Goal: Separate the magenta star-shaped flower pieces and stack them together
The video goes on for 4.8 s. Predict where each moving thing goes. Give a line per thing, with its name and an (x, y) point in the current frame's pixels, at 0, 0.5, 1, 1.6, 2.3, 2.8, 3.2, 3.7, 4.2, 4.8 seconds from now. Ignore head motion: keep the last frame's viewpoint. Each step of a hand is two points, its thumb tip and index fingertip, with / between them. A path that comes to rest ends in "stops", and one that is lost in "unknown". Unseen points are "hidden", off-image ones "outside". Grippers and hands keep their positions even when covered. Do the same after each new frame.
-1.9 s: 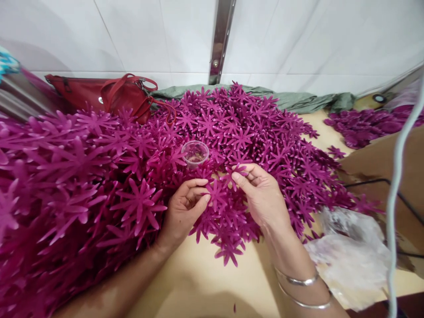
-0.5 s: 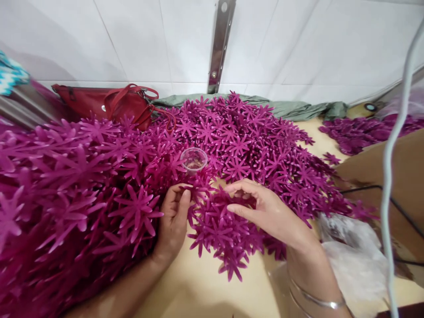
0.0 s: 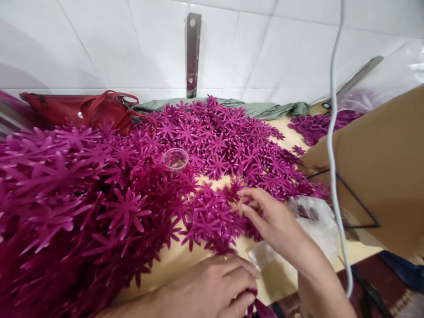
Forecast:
magenta star-shaped flower piece: hidden hidden (211, 234) (210, 216) (189, 199) (186, 205) (200, 225) (208, 216) (202, 204) (200, 206)
left hand: (253, 298)/(259, 297) (204, 229)/(209, 224) (203, 227)/(210, 228) (205, 214)/(208, 217) (185, 197)/(184, 197) (180, 198)/(181, 197) (198, 218)/(202, 220) (203, 212)/(204, 213) (202, 206)/(199, 203) (201, 206)/(200, 211)
right hand: (242, 203)/(236, 196) (197, 207)/(188, 206) (226, 198)/(223, 205) (223, 177)/(215, 176) (211, 191)/(210, 188) (233, 190)/(221, 181) (209, 195)/(207, 198) (220, 180)/(217, 183) (203, 203)/(203, 208) (199, 207)/(206, 217)

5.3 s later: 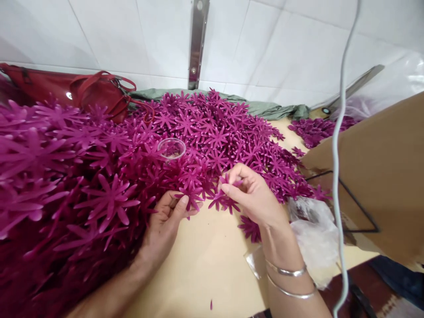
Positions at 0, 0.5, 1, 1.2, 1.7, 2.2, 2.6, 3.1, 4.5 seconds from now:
magenta star-shaped flower piece: (190, 195) (197, 199) (197, 201) (192, 201) (196, 199) (203, 197) (201, 202) (199, 201) (195, 202)
magenta star-shaped flower piece: (219, 198) (206, 225) stops
left hand: (188, 195)/(185, 200) (195, 201)/(192, 204) (199, 203)/(195, 208) (200, 203)/(191, 199) (197, 203)/(193, 195) (196, 203)/(199, 197) (199, 211)/(196, 205) (200, 212)/(199, 209) (191, 205)/(190, 199)
right hand: (218, 186)/(228, 184) (203, 199)/(203, 192) (197, 200)/(199, 201) (197, 203)/(197, 202) (203, 198)/(202, 203) (194, 203)/(212, 205) (198, 199)/(211, 210) (195, 209)/(209, 217) (198, 201)/(201, 198)

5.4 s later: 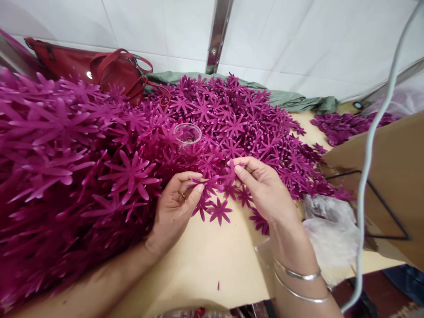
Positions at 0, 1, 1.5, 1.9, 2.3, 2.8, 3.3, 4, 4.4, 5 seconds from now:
magenta star-shaped flower piece: (207, 185) (199, 175) (199, 173) (191, 175) (191, 172) (199, 177) (201, 176) (201, 178) (200, 180) (197, 182)
magenta star-shaped flower piece: (229, 174) (197, 205) stops
magenta star-shaped flower piece: hidden hidden hidden hidden hidden hidden hidden hidden (204, 179) (224, 163)
left hand: (202, 186)/(200, 179) (197, 179)/(196, 179) (194, 180)/(192, 172) (193, 178)/(195, 177) (189, 175)/(191, 177) (195, 180)/(199, 190) (202, 182)/(203, 187) (202, 179)/(200, 188) (201, 180)/(199, 189) (190, 178)/(187, 185)
right hand: (232, 170)/(228, 168) (205, 176)/(207, 181) (204, 177)/(211, 183) (201, 183)/(193, 183) (207, 175)/(212, 172) (204, 176)/(207, 185) (204, 177)/(203, 181) (202, 179)/(206, 185) (201, 182)/(203, 185) (246, 147)/(226, 158)

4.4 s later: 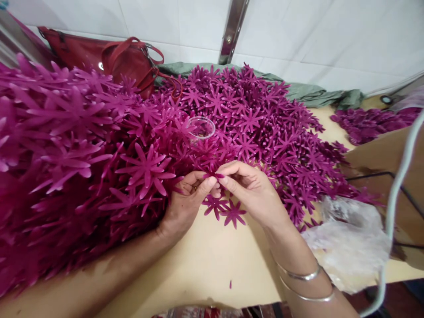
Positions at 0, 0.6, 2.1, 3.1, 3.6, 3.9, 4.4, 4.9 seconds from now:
magenta star-shaped flower piece: (216, 176) (212, 179) (207, 171) (222, 181) (226, 187) (226, 182) (230, 184) (231, 187)
magenta star-shaped flower piece: (221, 176) (241, 159) hidden hidden hidden hidden hidden hidden
left hand: (217, 176)/(214, 185) (204, 173)/(201, 181) (212, 175)/(209, 166) (226, 183)/(223, 182) (229, 189)/(222, 190) (226, 189)/(222, 178) (227, 191)/(226, 182) (218, 182)/(218, 181)
right hand: (219, 179)/(219, 181) (268, 142)/(243, 154) (232, 162)/(234, 166) (231, 184)/(236, 173) (230, 185)/(228, 181) (229, 184)/(228, 174) (236, 183)/(240, 192) (245, 177)/(249, 191)

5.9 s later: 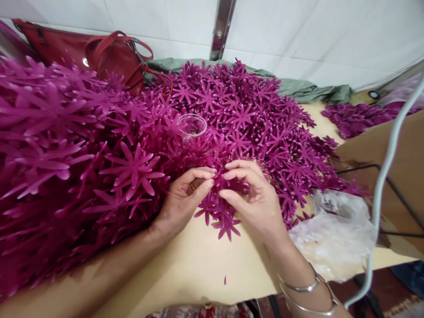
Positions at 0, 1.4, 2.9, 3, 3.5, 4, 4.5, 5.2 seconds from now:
left hand: (213, 181)/(212, 181) (211, 184)/(206, 185) (231, 225)/(239, 218) (234, 234)/(246, 231) (240, 264)/(251, 255) (223, 156)/(237, 149) outside unknown
right hand: (221, 185)/(224, 180) (248, 174)/(234, 185) (239, 173)/(245, 183) (244, 165)/(245, 169) (247, 140)/(235, 138) (262, 92)/(247, 102) (189, 97)/(182, 105) (170, 132)/(183, 140)

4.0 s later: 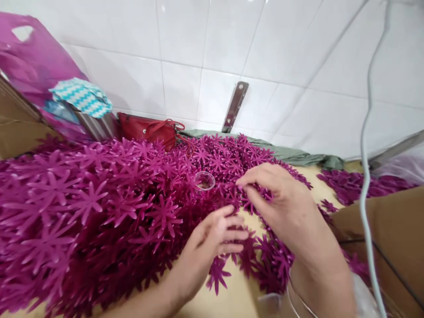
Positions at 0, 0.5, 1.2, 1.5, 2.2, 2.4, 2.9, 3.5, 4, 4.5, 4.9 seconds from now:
magenta star-shaped flower piece: hidden hidden hidden hidden (212, 154) (218, 156) (188, 156) (181, 154) (181, 153) (194, 154) (196, 158)
left hand: (223, 217)/(234, 210) (202, 144)/(192, 131) (151, 123)/(165, 118) (153, 131)/(163, 124) (182, 148)/(186, 139) (181, 146)/(189, 142) (187, 148)/(191, 142) (178, 150)/(180, 138) (161, 139)/(183, 135) (182, 146)/(201, 138) (185, 149)/(205, 143)
right hand: (244, 186)/(237, 190) (206, 171)/(201, 174) (188, 185)/(196, 190) (189, 183)/(197, 189) (216, 157)/(220, 144) (216, 160)/(220, 158) (207, 164)/(204, 150) (188, 186)/(197, 188) (193, 188)/(199, 193) (183, 182)/(184, 163) (203, 177)/(193, 157)

